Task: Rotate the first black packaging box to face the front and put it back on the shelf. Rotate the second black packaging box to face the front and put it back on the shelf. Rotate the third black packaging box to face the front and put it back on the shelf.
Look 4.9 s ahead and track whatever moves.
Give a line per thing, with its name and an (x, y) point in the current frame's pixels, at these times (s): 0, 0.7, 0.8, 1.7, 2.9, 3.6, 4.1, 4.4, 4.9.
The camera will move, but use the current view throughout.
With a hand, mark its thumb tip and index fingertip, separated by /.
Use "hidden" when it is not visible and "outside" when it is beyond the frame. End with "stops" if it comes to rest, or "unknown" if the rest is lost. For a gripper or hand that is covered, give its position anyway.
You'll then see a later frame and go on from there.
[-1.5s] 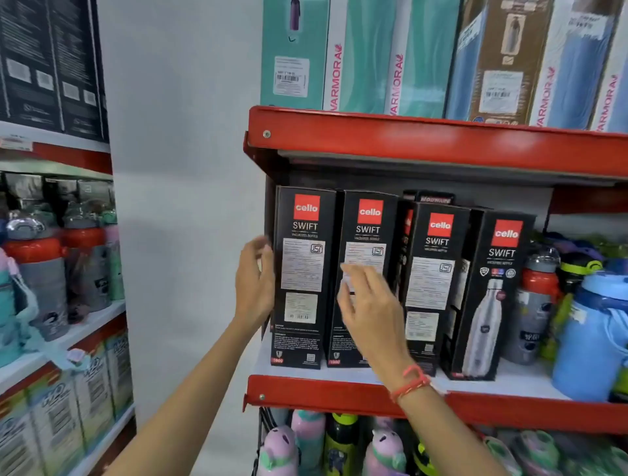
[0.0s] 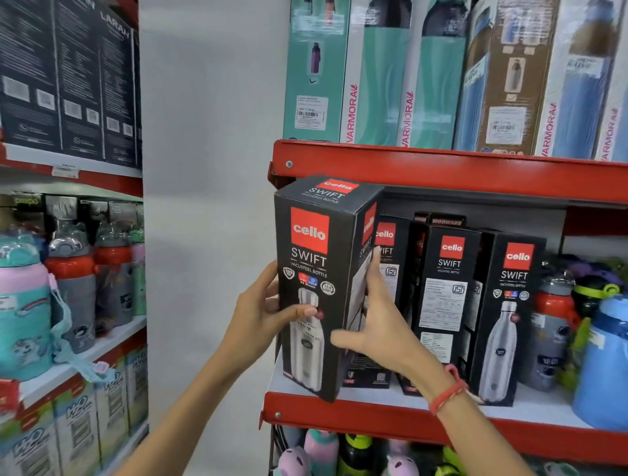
black Cello Swift bottle box: (322, 287) (310, 301) stops
black Cello Swift bottle box: (443, 310) (443, 310) (443, 310) (443, 310) (443, 310) (443, 310) (451, 311) (460, 306) (470, 309)
left hand: (313, 309)/(300, 264) (307, 299)/(290, 260) (306, 297)/(290, 261) (303, 301)/(286, 268) (385, 321)/(355, 276) (372, 315)/(342, 290) (372, 328)/(371, 287) (432, 325)/(411, 303) (474, 328)/(449, 292)
right hand: (321, 333)/(377, 239) (313, 307)/(339, 255) (313, 305)/(339, 258) (349, 289)/(414, 263) (408, 309)/(412, 258) (435, 286)/(444, 271) (420, 298)/(482, 277) (452, 333)/(503, 280) (501, 318)/(495, 254)

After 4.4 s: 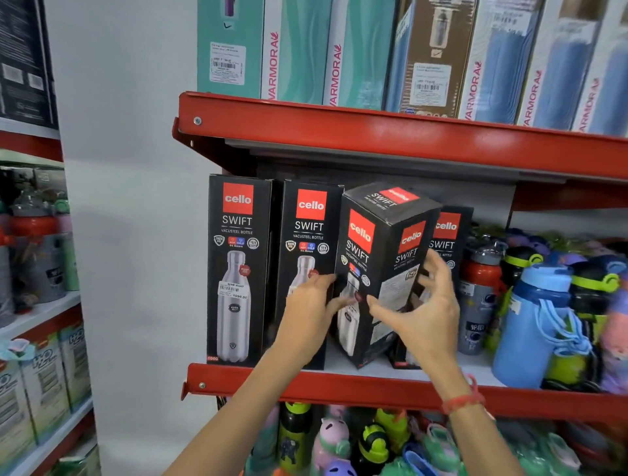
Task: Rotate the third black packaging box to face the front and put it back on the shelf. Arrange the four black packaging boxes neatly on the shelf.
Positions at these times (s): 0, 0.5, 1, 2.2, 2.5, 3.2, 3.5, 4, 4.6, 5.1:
left hand: (352, 293)/(337, 273) (385, 295)/(367, 260) (365, 286)/(342, 258) (207, 309)/(183, 278) (207, 312)/(205, 286) (240, 331)/(246, 303) (293, 337)/(270, 306) (279, 346)/(272, 324) (374, 338)/(340, 309) (368, 353)/(344, 319)
right hand: (365, 301)/(420, 248) (409, 284)/(415, 222) (390, 268)/(393, 243) (246, 316)/(264, 289) (231, 313)/(265, 287) (302, 320)/(314, 298) (311, 326)/(330, 295) (309, 347)/(331, 311) (378, 321)/(399, 290) (385, 338)/(400, 304)

